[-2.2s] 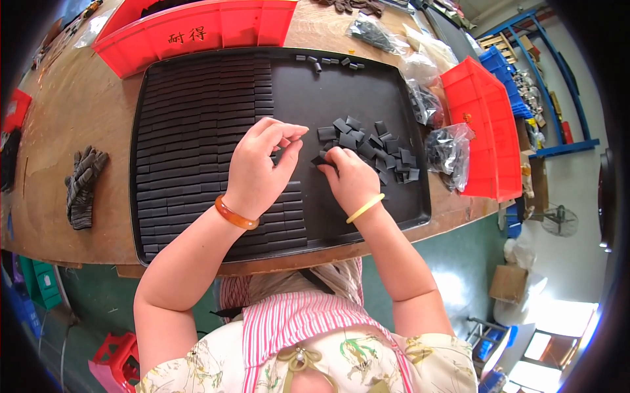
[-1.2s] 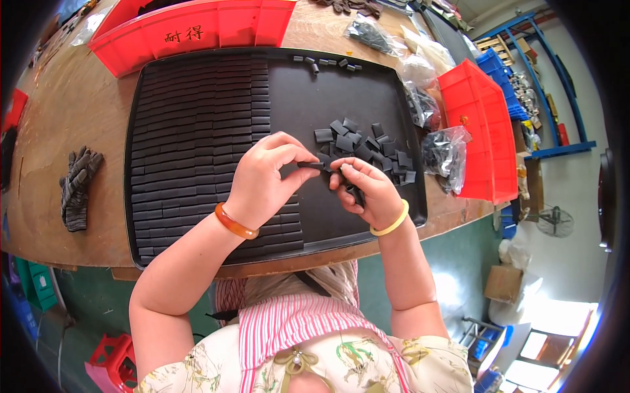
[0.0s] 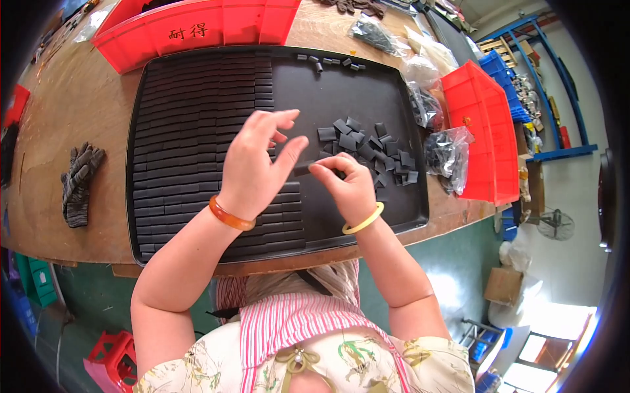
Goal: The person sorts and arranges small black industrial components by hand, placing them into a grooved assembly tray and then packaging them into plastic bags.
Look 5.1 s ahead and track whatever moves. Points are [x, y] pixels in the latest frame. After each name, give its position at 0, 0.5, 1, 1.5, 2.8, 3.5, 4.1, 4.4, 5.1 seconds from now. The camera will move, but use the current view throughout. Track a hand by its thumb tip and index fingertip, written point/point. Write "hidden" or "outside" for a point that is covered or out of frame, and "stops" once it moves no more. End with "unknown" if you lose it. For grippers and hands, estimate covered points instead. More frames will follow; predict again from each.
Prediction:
flat black sleeve: [302, 171] [291, 179] stops
flat black sleeve: hidden [339, 182] [354, 184] [318, 165] [315, 170] [324, 164] [290, 170] stops
left hand: [301, 142]/[296, 114] [287, 135]/[292, 120] [293, 146]/[300, 136] [319, 173]/[325, 153] [315, 181]/[323, 160] [315, 172]/[325, 147] [284, 133]/[291, 112] [290, 139]/[298, 121] [295, 149]/[304, 140]
right hand: [312, 171]/[315, 168] [331, 165]/[345, 162] [349, 175]/[358, 176] [355, 161]/[347, 162] [350, 168]/[340, 166] [327, 173]/[333, 169] [302, 164]/[314, 164] [327, 171]/[336, 159] [322, 160]/[333, 143]

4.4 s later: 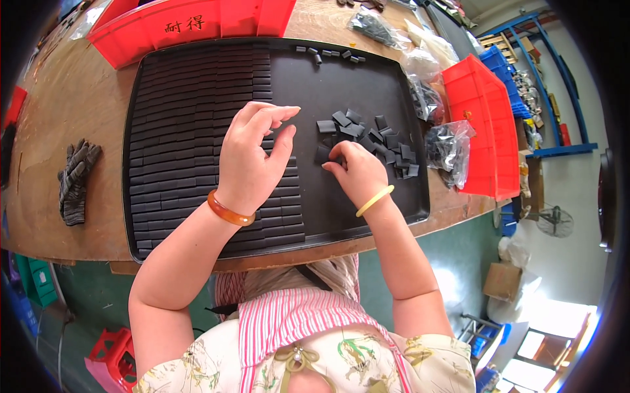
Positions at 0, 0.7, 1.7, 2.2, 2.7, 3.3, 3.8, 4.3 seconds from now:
flat black sleeve: hidden hidden [318, 156] [319, 153] [317, 155] [318, 146] [287, 152] hidden
left hand: [290, 131]/[298, 112] [295, 141]/[304, 132] [310, 166]/[314, 150] [312, 165]/[313, 149] [317, 168]/[315, 151] [303, 138]/[302, 117] [278, 116]/[284, 100] [299, 147]/[319, 131]
right hand: [328, 164]/[337, 152] [322, 152]/[334, 136] [341, 155]/[339, 154] [357, 147]/[341, 144] [328, 154]/[333, 148] [323, 148]/[324, 148] [309, 135]/[321, 134] [318, 144]/[325, 144]

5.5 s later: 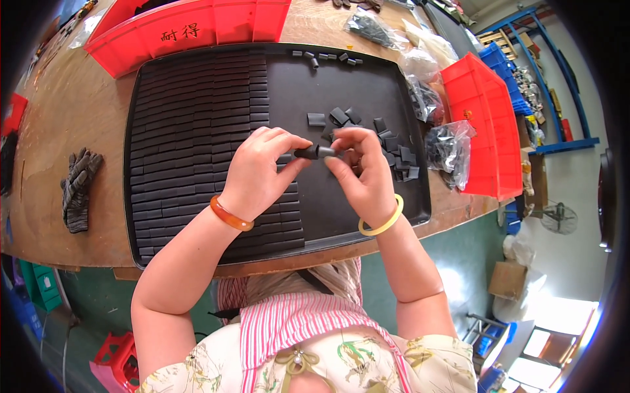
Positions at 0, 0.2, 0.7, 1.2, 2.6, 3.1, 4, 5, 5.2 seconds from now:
flat black sleeve: [307, 152] [306, 153] [308, 152] [305, 143] hidden hidden hidden [281, 150] [281, 150]
flat black sleeve: [316, 120] [316, 120] [316, 120] [316, 120] [318, 148] [301, 150] [304, 148] [280, 141] [280, 141]
left hand: [299, 161]/[302, 146] [301, 164]/[305, 147] [303, 162]/[311, 138] [292, 146]/[302, 137] [300, 162]/[311, 138] [301, 158]/[300, 147] [304, 162]/[305, 144] [260, 119]/[265, 105] [263, 123]/[267, 109]
right hand: [330, 158]/[330, 138] [324, 159]/[332, 152] [315, 155]/[322, 152] [318, 148]/[317, 147] [311, 150]/[312, 151] [344, 148]/[332, 137] [313, 151]/[319, 147] [318, 136]/[329, 134] [371, 155]/[394, 133]

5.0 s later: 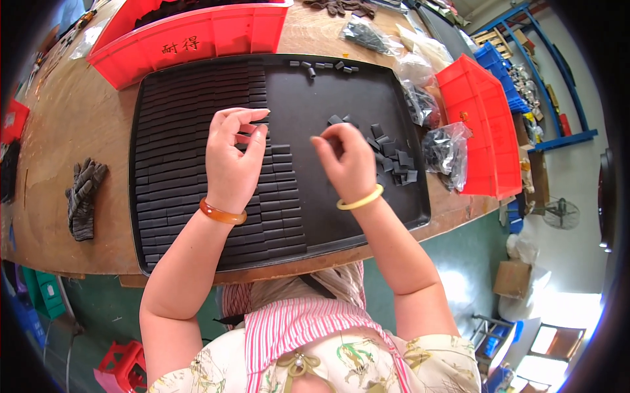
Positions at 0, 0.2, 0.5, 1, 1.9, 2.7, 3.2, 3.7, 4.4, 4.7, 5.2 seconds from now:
flat black sleeve: hidden hidden hidden hidden [347, 172] [335, 160] [322, 148] [324, 158] stops
bunch of small dark tubes: [330, 66] [330, 66] [330, 66] [330, 66] [330, 66] [330, 66] [330, 66] [319, 68] [355, 77] [337, 72] [353, 83]
left hand: [261, 128]/[265, 114] [264, 132]/[268, 118] [276, 141]/[284, 130] [346, 163]/[327, 118] [346, 184]/[359, 159] [341, 168]/[335, 157] [324, 158]/[321, 142] [329, 170]/[326, 150] [331, 174]/[329, 154] stops
right hand: [318, 144]/[329, 141] [370, 160]/[392, 137] [351, 163]/[377, 132] [364, 135]/[382, 117] [383, 132]/[376, 138] [410, 142]/[386, 138] [363, 88]/[376, 81] [297, 76]/[321, 61] [349, 63]/[343, 69] [325, 63]/[329, 71] [306, 72]/[316, 69]

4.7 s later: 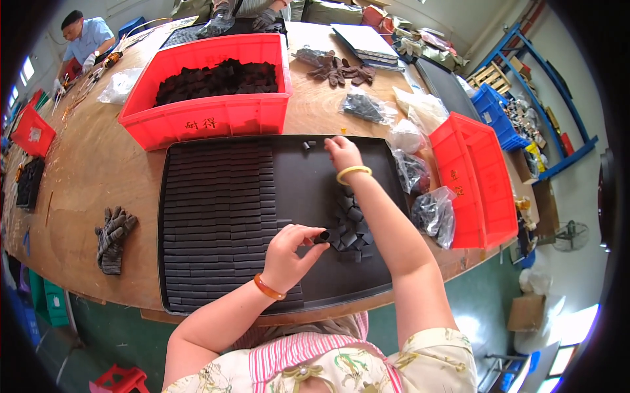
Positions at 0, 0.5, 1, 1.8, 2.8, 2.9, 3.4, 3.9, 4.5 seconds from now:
flat black sleeve: [322, 237] [320, 236] [317, 234] [271, 202] [296, 224] [296, 222] [292, 223] [295, 222] [302, 220]
bunch of small dark tubes: [334, 149] [346, 161] [360, 174] [347, 218] [331, 218] [331, 218] [320, 224] [321, 221] [330, 219]
left hand: [324, 246]/[322, 230] [324, 246]/[322, 229] [322, 244]/[318, 229] [278, 210]/[274, 198] [293, 231]/[294, 217] [293, 230]/[293, 215] [292, 229]/[293, 214] [295, 231]/[295, 212] [299, 230]/[302, 215]
right hand: [324, 140]/[328, 146] [308, 147]/[317, 143] [355, 158]/[348, 160] [340, 192]/[328, 196] [308, 222]/[314, 216] [309, 222]/[314, 217] [303, 226]/[305, 220] [303, 226]/[301, 219] [311, 219]/[306, 217]

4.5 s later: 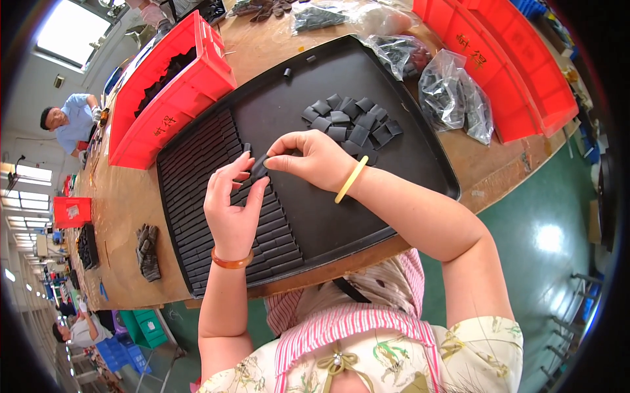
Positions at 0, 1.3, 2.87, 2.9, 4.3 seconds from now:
bunch of small dark tubes: [293, 153] [316, 129] hidden hidden hidden
flat black sleeve: hidden hidden [309, 174] [310, 174] [266, 159]
left hand: [262, 179]/[253, 162] [249, 151]/[244, 140] [313, 189]/[307, 169] [314, 189]/[308, 168] [274, 164]/[265, 150]
right hand: [266, 163]/[268, 161] [305, 100]/[301, 116] [295, 140]/[303, 128] [295, 142]/[304, 129] [276, 160]/[279, 151]

